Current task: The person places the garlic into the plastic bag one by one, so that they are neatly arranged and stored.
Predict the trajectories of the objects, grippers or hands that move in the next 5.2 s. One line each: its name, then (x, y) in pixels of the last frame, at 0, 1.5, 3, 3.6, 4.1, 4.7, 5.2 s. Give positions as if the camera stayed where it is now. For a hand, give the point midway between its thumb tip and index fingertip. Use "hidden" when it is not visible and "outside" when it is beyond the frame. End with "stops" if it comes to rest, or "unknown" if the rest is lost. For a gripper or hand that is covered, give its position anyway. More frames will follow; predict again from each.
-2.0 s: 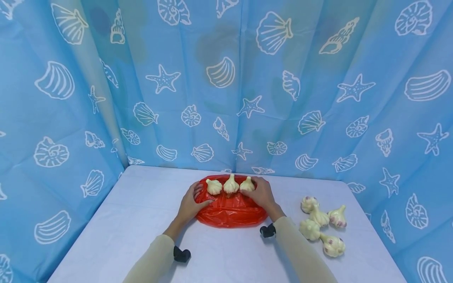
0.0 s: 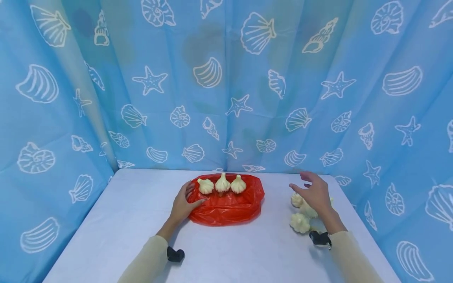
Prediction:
white garlic bulb: hidden (326, 208) (326, 210) (328, 207) (329, 196) (301, 181) (268, 177)
right hand: (296, 178) (328, 197) (325, 203) (327, 201) (328, 190) (300, 176) (267, 173)

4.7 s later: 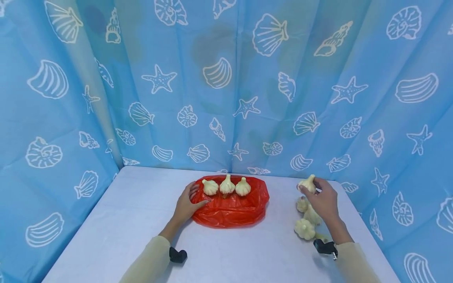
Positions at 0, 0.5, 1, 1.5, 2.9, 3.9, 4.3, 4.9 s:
white garlic bulb: (308, 186) (274, 180) (250, 181) (233, 187) (212, 197) stops
right hand: (307, 181) (273, 176) (251, 178) (233, 183) (214, 192) stops

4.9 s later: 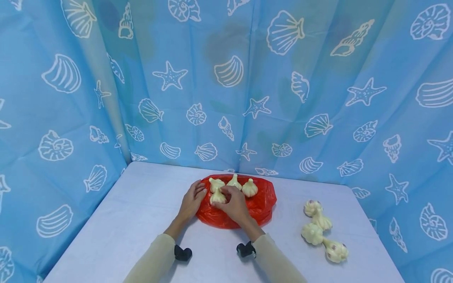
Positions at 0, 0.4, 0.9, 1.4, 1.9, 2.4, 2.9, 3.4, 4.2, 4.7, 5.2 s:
right hand: (221, 193) (230, 189) (254, 190) (278, 199) (294, 209) (305, 216) (308, 220) (309, 224) (308, 230) stops

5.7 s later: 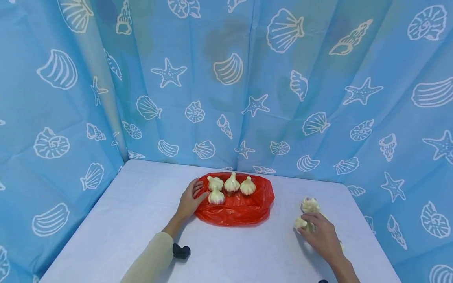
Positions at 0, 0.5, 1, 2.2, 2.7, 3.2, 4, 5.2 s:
white garlic bulb: (302, 225) (292, 214) (281, 203) (242, 190) (237, 193) (234, 196) (232, 197) hidden
right hand: (300, 219) (291, 210) (280, 200) (244, 186) (239, 188) (236, 191) (234, 194) unknown

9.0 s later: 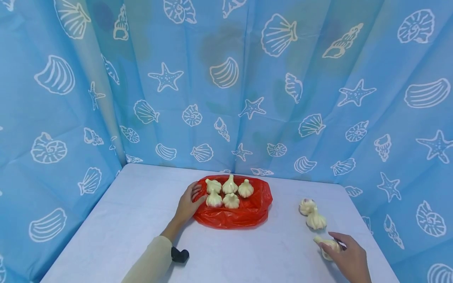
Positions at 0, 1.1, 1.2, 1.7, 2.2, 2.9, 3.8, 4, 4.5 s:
purple-tinged garlic bulb: (330, 248) (332, 249) (332, 249) (330, 247) (327, 248) (328, 249) (317, 237) (311, 231) (290, 214)
right hand: (323, 234) (324, 239) (324, 238) (326, 236) (323, 238) (323, 239) (314, 228) (308, 221) (290, 204)

